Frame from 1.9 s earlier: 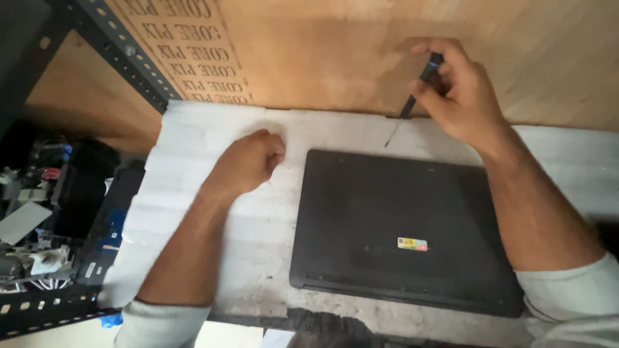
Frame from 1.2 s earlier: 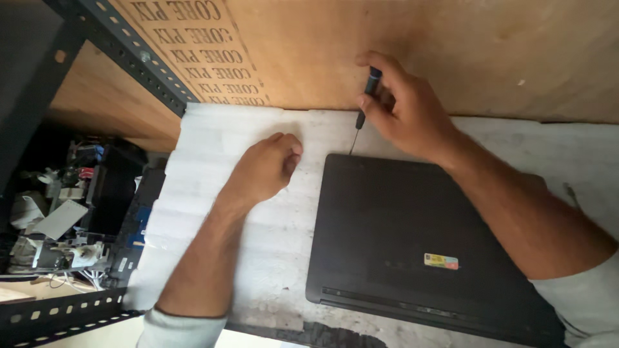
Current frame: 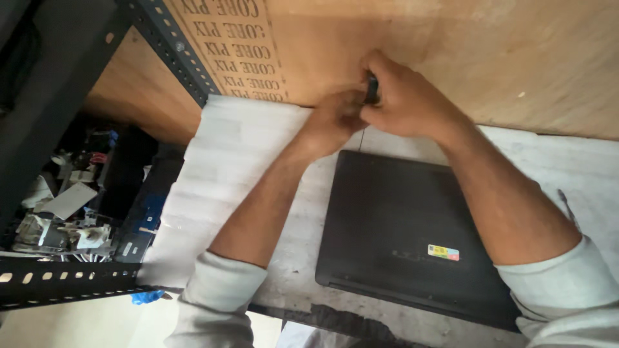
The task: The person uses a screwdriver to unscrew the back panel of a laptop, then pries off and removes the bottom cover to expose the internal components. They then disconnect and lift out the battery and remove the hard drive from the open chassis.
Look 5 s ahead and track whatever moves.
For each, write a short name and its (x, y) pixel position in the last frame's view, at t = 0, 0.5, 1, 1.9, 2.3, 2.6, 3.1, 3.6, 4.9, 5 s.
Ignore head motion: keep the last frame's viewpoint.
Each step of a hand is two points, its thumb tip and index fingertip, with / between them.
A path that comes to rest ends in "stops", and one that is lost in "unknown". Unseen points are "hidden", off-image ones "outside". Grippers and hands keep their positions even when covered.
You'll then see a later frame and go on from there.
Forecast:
black and green screwdriver: (370, 99) (373, 92) (377, 96) (376, 102) (404, 203) (384, 251) (379, 261) hidden (352, 258) (353, 259)
left hand: (378, 118)/(380, 103) (381, 113)/(377, 99) (386, 118)/(382, 106) (358, 152)/(355, 151) (308, 135)/(316, 135) (313, 139)/(317, 138) (319, 138)/(319, 134) (319, 135)/(318, 132) stops
right hand: (359, 101)/(367, 75) (365, 94)/(370, 73) (373, 92)/(368, 70) (374, 95)/(368, 64) (397, 205)/(396, 186) (375, 263)/(368, 249) (375, 271)/(368, 255) (353, 281)/(338, 272) (349, 271)/(339, 249) (355, 271)/(341, 248)

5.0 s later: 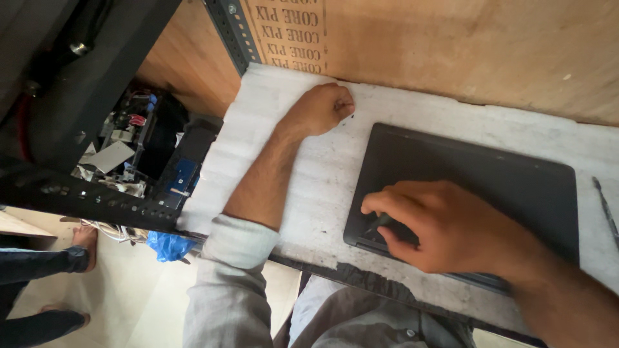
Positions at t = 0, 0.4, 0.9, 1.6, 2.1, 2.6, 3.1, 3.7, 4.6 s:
black and green screwdriver: (382, 221) (391, 214) (387, 214) (388, 214) (391, 211) (425, 168) (437, 149) (500, 143) outside
left hand: (351, 109)/(347, 108) (366, 109)/(363, 106) (367, 114)/(365, 110) (371, 136)/(371, 128) (371, 139)/(372, 130) (364, 193)/(378, 187) (381, 178)/(383, 172) (341, 122)/(342, 115) (348, 106)/(344, 105)
right hand: (382, 234)/(372, 210) (390, 229)/(379, 204) (387, 230)/(375, 207) (388, 228)/(375, 203) (390, 225)/(379, 200) (427, 178)/(429, 145) (436, 155)/(446, 127) (490, 154)/(523, 105) outside

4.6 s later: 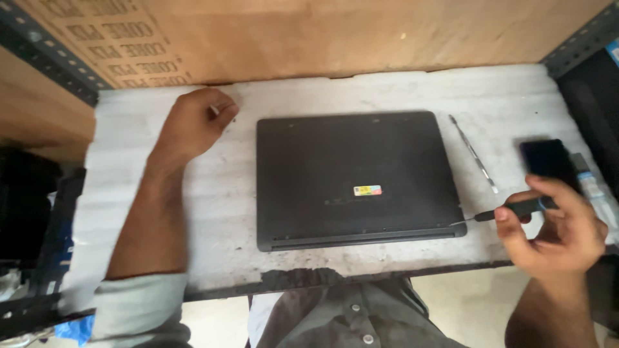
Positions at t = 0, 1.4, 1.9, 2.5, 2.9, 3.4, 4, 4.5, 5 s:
black and green screwdriver: (505, 211) (438, 220) (428, 221) (415, 224) (430, 224) (510, 222) (516, 224) (513, 218) (461, 155)
left hand: (235, 110)/(231, 110) (327, 169)/(321, 165) (326, 169)/(320, 164) (326, 168)/(320, 164) (325, 167)/(319, 162) (322, 167)/(317, 163) (321, 167)/(315, 163) (321, 168)/(316, 163) (323, 151)/(320, 148)
right hand: (498, 209)/(529, 177) (439, 220)/(462, 191) (423, 219)/(440, 195) (417, 239)/(424, 219) (434, 236)/(437, 211) (507, 226)/(522, 203) (514, 231)/(530, 204) (515, 225)/(533, 202) (461, 165)/(476, 163)

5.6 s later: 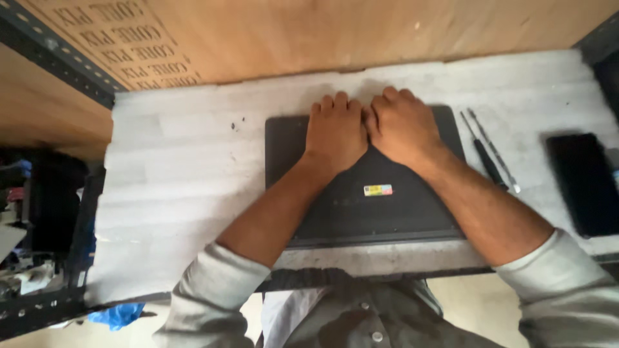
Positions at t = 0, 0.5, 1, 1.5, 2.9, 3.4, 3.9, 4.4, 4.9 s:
black laptop bottom cover with sticker: (368, 177) (368, 175) (368, 176) (368, 177) (373, 169) (379, 166) stops
black laptop chassis: (368, 177) (368, 177) (368, 177) (368, 177) (372, 170) (378, 166) stops
left hand: (360, 123)/(354, 115) (364, 112)/(356, 109) (364, 104)/(355, 102) (313, 96)/(300, 98) (320, 91)/(315, 90) (298, 81)/(278, 84) (302, 81)/(279, 74) (290, 75)/(284, 86) (295, 75)/(285, 80)
right hand: (367, 112)/(377, 115) (371, 107)/(379, 108) (374, 110)/(378, 107) (375, 102)/(388, 105) (330, 96)/(334, 91) (334, 79)/(343, 79) (317, 87)/(338, 82) stops

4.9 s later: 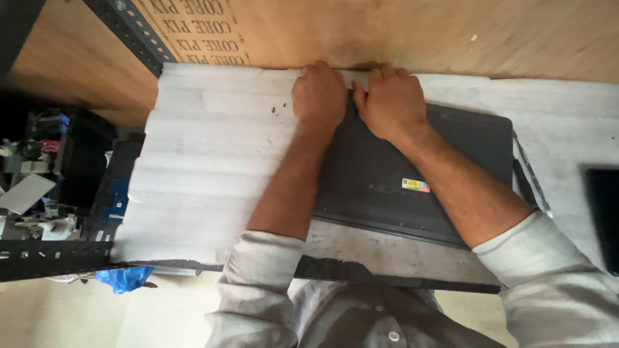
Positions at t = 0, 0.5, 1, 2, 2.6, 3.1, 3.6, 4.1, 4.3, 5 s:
black laptop bottom cover with sticker: (411, 169) (410, 168) (407, 179) (397, 175) (387, 175) (383, 175) (389, 174) (397, 172) (405, 168) (402, 169)
black laptop chassis: (411, 169) (410, 168) (407, 179) (400, 175) (393, 175) (392, 176) (395, 178) hidden hidden hidden
left hand: (334, 71)/(323, 75) (356, 85)/(347, 78) (353, 96)/(342, 95) (402, 101)/(390, 100) (440, 109)/(433, 95) (432, 109)/(422, 100) (351, 97)/(338, 101) (338, 90)/(325, 99) (336, 90)/(326, 100) (346, 94)/(330, 108)
right hand: (356, 84)/(374, 82) (365, 87)/(376, 85) (437, 103)/(451, 113) (444, 89)/(463, 105) (450, 84)/(458, 95) (440, 85)/(452, 98) (462, 106)/(469, 115) (471, 101)/(474, 109) (479, 89)/(480, 99) (467, 85)/(470, 97)

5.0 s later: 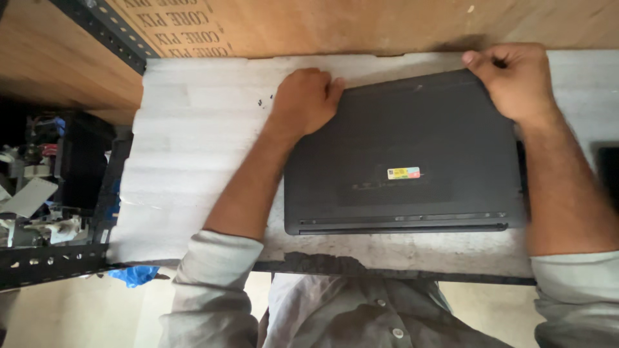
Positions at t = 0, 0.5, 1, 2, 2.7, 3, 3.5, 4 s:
black laptop bottom cover with sticker: (401, 155) (409, 152) (411, 153) (408, 137) (442, 66) (477, 46) (574, 88) outside
left hand: (338, 80)/(324, 95) (339, 75)/(320, 97) (290, 106)/(277, 134) (281, 133)/(284, 137) (285, 27)/(301, 19) (301, 23)/(319, 10) (450, 90)/(428, 72) (471, 141)/(444, 95)
right hand: (468, 61)/(473, 74) (479, 48)/(486, 56) (482, 66)/(480, 70) (469, 41)/(466, 40) (527, 2)/(500, 9) (602, 21)/(557, 25) outside/(580, 162) outside

